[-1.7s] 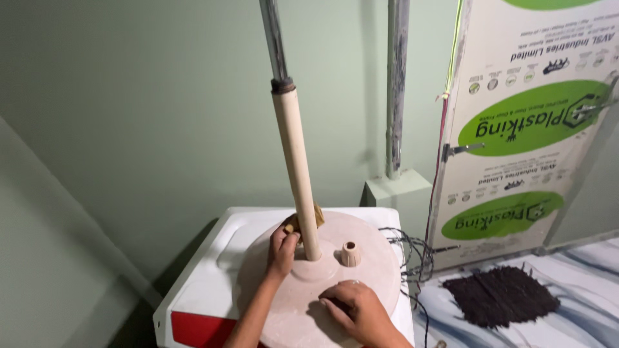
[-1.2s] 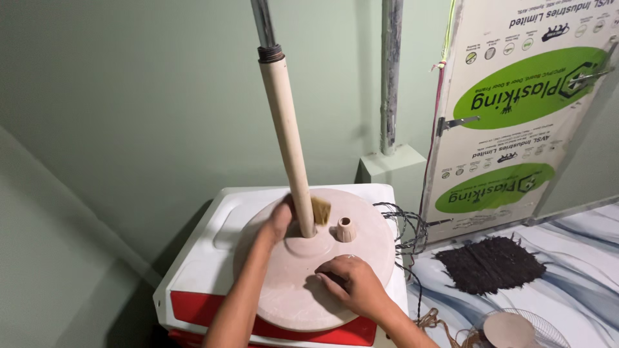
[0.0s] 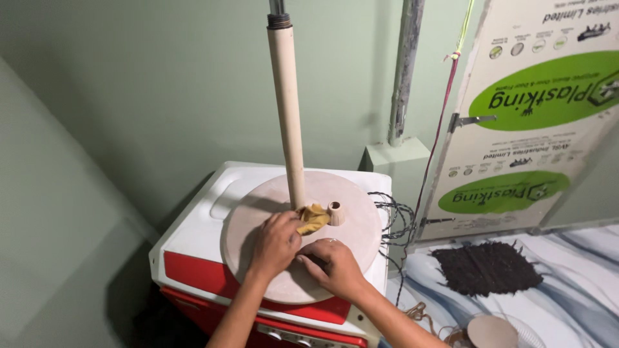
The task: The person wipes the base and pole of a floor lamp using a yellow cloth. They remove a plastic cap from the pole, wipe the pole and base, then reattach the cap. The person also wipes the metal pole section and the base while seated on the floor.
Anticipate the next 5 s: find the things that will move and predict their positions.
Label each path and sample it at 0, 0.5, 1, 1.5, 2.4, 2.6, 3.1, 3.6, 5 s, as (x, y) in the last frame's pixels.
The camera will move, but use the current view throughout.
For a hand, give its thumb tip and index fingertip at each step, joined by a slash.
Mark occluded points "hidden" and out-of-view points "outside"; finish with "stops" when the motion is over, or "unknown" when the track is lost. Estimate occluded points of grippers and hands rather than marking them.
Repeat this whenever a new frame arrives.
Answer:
yellow cloth: (312, 218) (332, 246) (329, 261) (316, 238) (321, 229) (327, 229) (323, 224) (312, 219) (312, 219)
ribbed beige plastic cap: (335, 213) (335, 213) (335, 213) (261, 105) outside outside (297, 13) (292, 15) (301, 15)
left hand: (296, 234)/(301, 225) (326, 235)/(319, 241) (345, 220)/(335, 201) (254, 109)/(255, 98) outside outside outside (286, 6)/(288, 2) (282, 8)/(301, 0)
right hand: (304, 261)/(304, 256) (343, 257)/(340, 234) (343, 278)/(334, 253) (323, 248)/(322, 240) (331, 242)/(330, 236) (333, 242)/(333, 233) (325, 225)/(331, 204) (296, 176)/(318, 143) (285, 155)/(301, 148)

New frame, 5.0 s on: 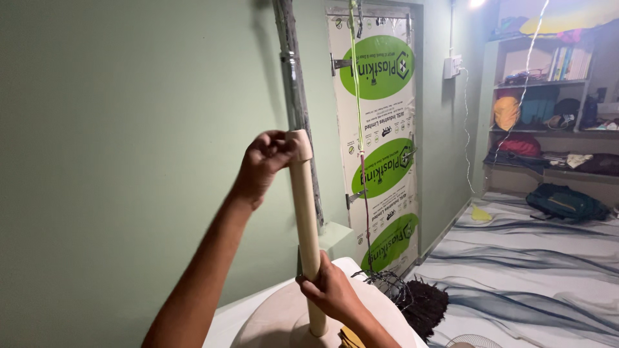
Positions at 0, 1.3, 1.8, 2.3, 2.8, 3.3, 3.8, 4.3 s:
left hand: (290, 143)/(288, 137) (296, 146)/(295, 140) (309, 142)/(306, 143) (325, 145)/(291, 136) (318, 144)/(279, 132) (321, 142)/(302, 137) (302, 140)/(303, 128) (315, 144)/(305, 143)

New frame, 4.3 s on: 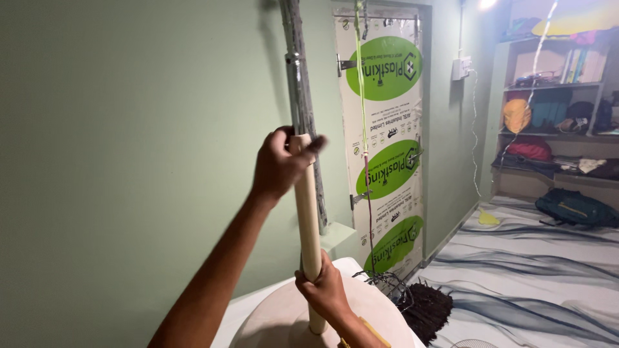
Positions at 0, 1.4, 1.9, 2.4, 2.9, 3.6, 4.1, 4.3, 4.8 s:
left hand: (316, 141)/(306, 140) (323, 136)/(296, 137) (311, 138)/(306, 131) (314, 143)/(306, 140) (321, 144)/(295, 142) (299, 147)/(289, 151) (302, 146)/(300, 149) (307, 149)/(303, 154) (318, 154)/(312, 156)
right hand: (296, 274)/(305, 265) (294, 275)/(303, 258) (292, 277)/(301, 264) (294, 276)/(302, 267) (294, 274)/(302, 258) (293, 277)/(302, 256) (290, 271)/(301, 262) (284, 211)/(296, 205) (285, 197)/(297, 190)

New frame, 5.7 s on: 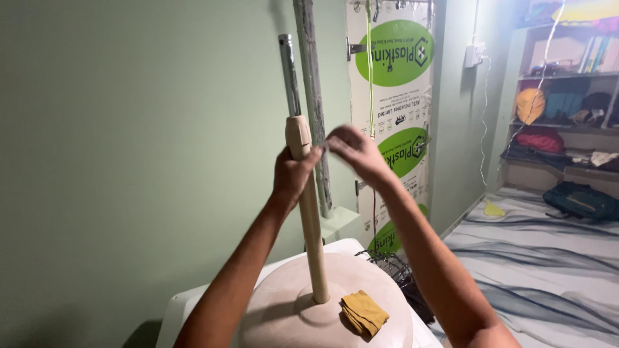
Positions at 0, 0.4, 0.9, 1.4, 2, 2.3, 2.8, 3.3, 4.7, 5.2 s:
yellow cloth: (364, 313) (364, 313) (364, 313) (364, 313) (364, 313) (364, 313) (351, 315) (351, 303) (378, 277) (362, 279)
left hand: (320, 149)/(317, 150) (318, 172)/(317, 176) (322, 171)/(320, 181) (322, 171)/(323, 176) (304, 137)/(301, 133) (325, 130)/(318, 136) (305, 174)/(301, 158) (309, 210)/(304, 193) (316, 309)/(307, 296) (314, 310)/(304, 302)
right hand: (324, 148)/(327, 141) (299, 133)/(259, 121) (286, 135)/(291, 131) (285, 133)/(288, 131) (309, 249)/(315, 234) (311, 253)/(315, 233) (354, 310)/(351, 288) (355, 327)/(349, 303) (394, 298)/(376, 290) (374, 282)/(364, 279)

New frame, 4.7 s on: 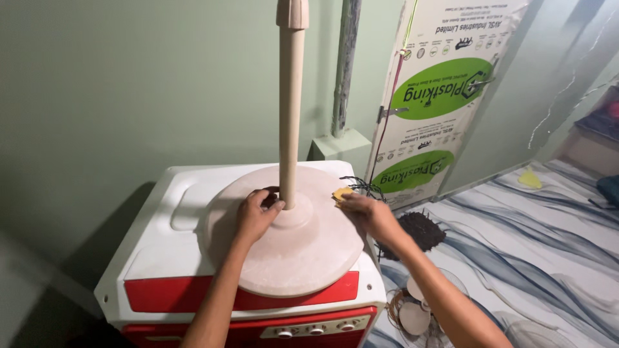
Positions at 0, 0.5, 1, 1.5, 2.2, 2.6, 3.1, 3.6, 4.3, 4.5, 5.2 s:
yellow cloth: (342, 196) (327, 195) (311, 170) (305, 189) (305, 193) (284, 213) (257, 192) (251, 263) (343, 227) (371, 233) (373, 230)
left hand: (282, 207)/(278, 194) (280, 207)/(275, 199) (282, 212)/(273, 202) (282, 211)/(264, 196) (264, 203)/(261, 193) (232, 197)/(232, 190) (201, 200)/(215, 194) (240, 238)/(236, 219) (275, 225)/(265, 196) (301, 191)/(293, 174) (293, 163)/(294, 164)
right hand: (356, 220)/(342, 208) (344, 201)/(336, 196) (318, 178)/(308, 172) (318, 205)/(302, 201) (312, 218)/(300, 203) (276, 244)/(272, 223) (239, 212)/(240, 205) (245, 299)/(230, 272) (338, 251)/(337, 238) (370, 238)/(364, 219) (363, 230)/(364, 222)

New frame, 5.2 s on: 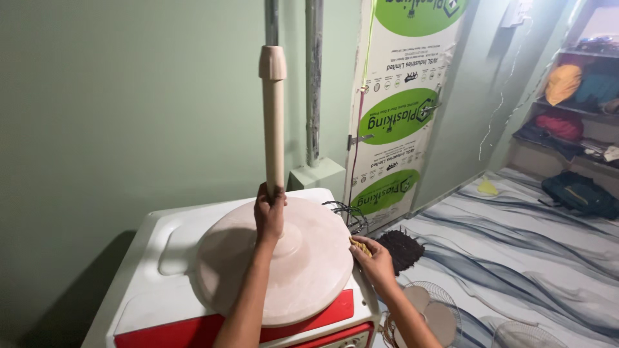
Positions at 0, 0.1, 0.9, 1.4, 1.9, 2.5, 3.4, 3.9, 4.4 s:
beige pedestal stand with round base: (276, 193) (273, 199) (388, 178) (494, 262) outside outside outside outside outside
yellow cloth: (362, 248) (363, 251) (506, 273) outside outside outside outside outside outside
ribbed beige plastic cap: (273, 63) (260, 71) outside (570, 79) outside outside outside outside outside
left hand: (281, 188)/(282, 190) (277, 188)/(279, 193) (394, 160)/(397, 169) (510, 250)/(515, 245) outside outside outside outside outside
right hand: (352, 250)/(353, 242) (354, 247)/(354, 239) (498, 270)/(499, 254) outside outside outside outside outside outside

